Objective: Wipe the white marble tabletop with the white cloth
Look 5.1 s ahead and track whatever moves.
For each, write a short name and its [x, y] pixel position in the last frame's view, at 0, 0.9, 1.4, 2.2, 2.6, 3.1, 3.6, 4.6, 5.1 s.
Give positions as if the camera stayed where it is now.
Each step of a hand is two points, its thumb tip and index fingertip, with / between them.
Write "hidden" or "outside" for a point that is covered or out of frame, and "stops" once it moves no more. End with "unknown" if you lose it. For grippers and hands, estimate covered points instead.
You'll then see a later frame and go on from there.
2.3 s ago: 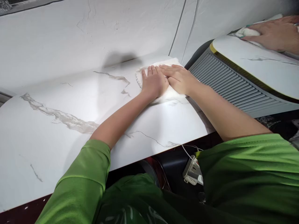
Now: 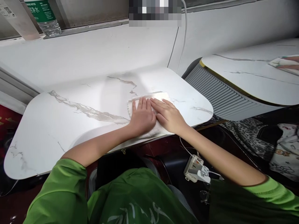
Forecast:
white cloth: [150, 116] [140, 88] [137, 80] [135, 81] [134, 97] [131, 121] [128, 118] [120, 84] [119, 84]
left hand: [153, 111]/[148, 100] [141, 85]/[139, 78] [136, 76]/[138, 71] [135, 77]/[136, 72] [134, 93]/[133, 85] [130, 115]/[130, 104] [128, 112]/[127, 102] [117, 80]/[118, 75] [116, 81]/[118, 75]
right hand: [155, 113]/[145, 101] [142, 84]/[135, 79] [137, 75]/[131, 74] [138, 76]/[131, 74] [136, 93]/[131, 86] [133, 117]/[128, 105] [130, 113]/[124, 103] [118, 77]/[114, 78] [118, 78]/[114, 77]

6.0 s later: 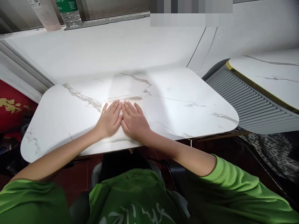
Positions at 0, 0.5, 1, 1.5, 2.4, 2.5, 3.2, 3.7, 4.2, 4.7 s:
white cloth: [121, 119] [118, 131] [111, 108] [109, 88] [109, 84] [109, 84] [110, 102] [102, 117] [78, 134] [56, 136]
left hand: [121, 115]/[122, 104] [116, 127]/[117, 113] [109, 103]/[110, 95] [109, 84]/[110, 78] [108, 80]/[110, 74] [108, 81]/[109, 75] [108, 98]/[110, 90] [100, 112]/[102, 102] [74, 130]/[78, 118] [51, 132]/[54, 120]
right hand: [122, 118]/[122, 105] [118, 128]/[115, 115] [112, 104]/[109, 95] [108, 85]/[107, 79] [108, 80]/[106, 75] [109, 81]/[107, 75] [109, 100]/[108, 91] [101, 115]/[100, 104] [73, 134]/[75, 118] [49, 135]/[53, 121]

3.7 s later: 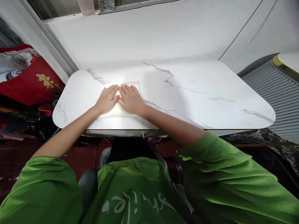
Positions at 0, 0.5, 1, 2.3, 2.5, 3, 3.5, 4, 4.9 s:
white cloth: [119, 101] [97, 111] [79, 111] [91, 85] [92, 83] [94, 78] [96, 77] [97, 74] [98, 74]
left hand: [119, 95]/[121, 87] [95, 107]/[98, 98] [76, 106]/[78, 98] [90, 82]/[90, 76] [91, 80]/[92, 74] [92, 75]/[95, 70] [94, 73]/[97, 70] [94, 71]/[98, 70] [95, 68]/[97, 65]
right hand: [119, 97]/[119, 88] [94, 111]/[96, 98] [74, 108]/[77, 97] [90, 82]/[90, 77] [91, 80]/[91, 75] [93, 75]/[93, 72] [95, 72]/[94, 70] [96, 70]/[95, 69] [94, 67]/[96, 70]

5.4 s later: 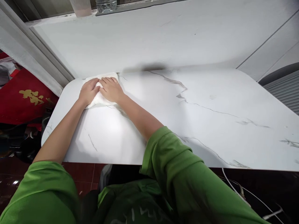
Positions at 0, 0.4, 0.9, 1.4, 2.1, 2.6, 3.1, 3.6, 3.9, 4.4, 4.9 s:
white cloth: [100, 91] [113, 103] [156, 131] [167, 123] [159, 84] [159, 79] [160, 85] [181, 123] [225, 145] [221, 119] [194, 87]
left hand: [99, 86]/[101, 80] [111, 100]/[113, 91] [157, 126]/[153, 111] [169, 119]/[166, 103] [160, 79]/[163, 72] [160, 72]/[162, 68] [161, 80]/[162, 72] [190, 121]/[182, 104] [236, 145]/[224, 121] [231, 116]/[222, 98] [198, 81]/[195, 72]
right hand: [101, 87]/[99, 83] [115, 101]/[110, 94] [161, 127]/[150, 116] [174, 117]/[160, 107] [164, 78]/[156, 75] [162, 72]/[156, 70] [164, 80]/[157, 75] [191, 120]/[178, 108] [239, 142]/[217, 124] [233, 114]/[213, 102] [201, 82]/[191, 76]

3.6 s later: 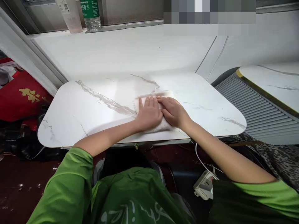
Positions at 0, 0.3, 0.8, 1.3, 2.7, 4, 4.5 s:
white cloth: [155, 113] [184, 125] [183, 108] [165, 86] [164, 94] [212, 108] [196, 91]
left hand: [160, 109]/[155, 98] [189, 122]/[182, 108] [187, 104]/[182, 93] [166, 82]/[165, 75] [167, 90]/[163, 82] [219, 99]/[211, 90] [199, 85]/[194, 79]
right hand: [161, 109]/[153, 101] [192, 121]/[178, 111] [189, 103]/[177, 96] [169, 83]/[163, 79] [169, 91]/[161, 86] [220, 101]/[209, 95] [202, 86]/[193, 82]

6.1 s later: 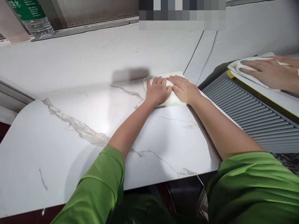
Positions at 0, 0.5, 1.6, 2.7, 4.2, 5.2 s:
white cloth: [165, 90] [157, 122] [125, 116] [122, 94] [102, 162] [98, 103]
left hand: [166, 86]/[165, 80] [161, 118]/[157, 106] [123, 108]/[124, 102] [119, 88]/[121, 82] [99, 156]/[103, 138] [94, 99]/[97, 92]
right hand: [171, 86]/[166, 79] [164, 119]/[155, 106] [127, 111]/[124, 102] [123, 88]/[121, 82] [103, 157]/[102, 138] [99, 99]/[97, 93]

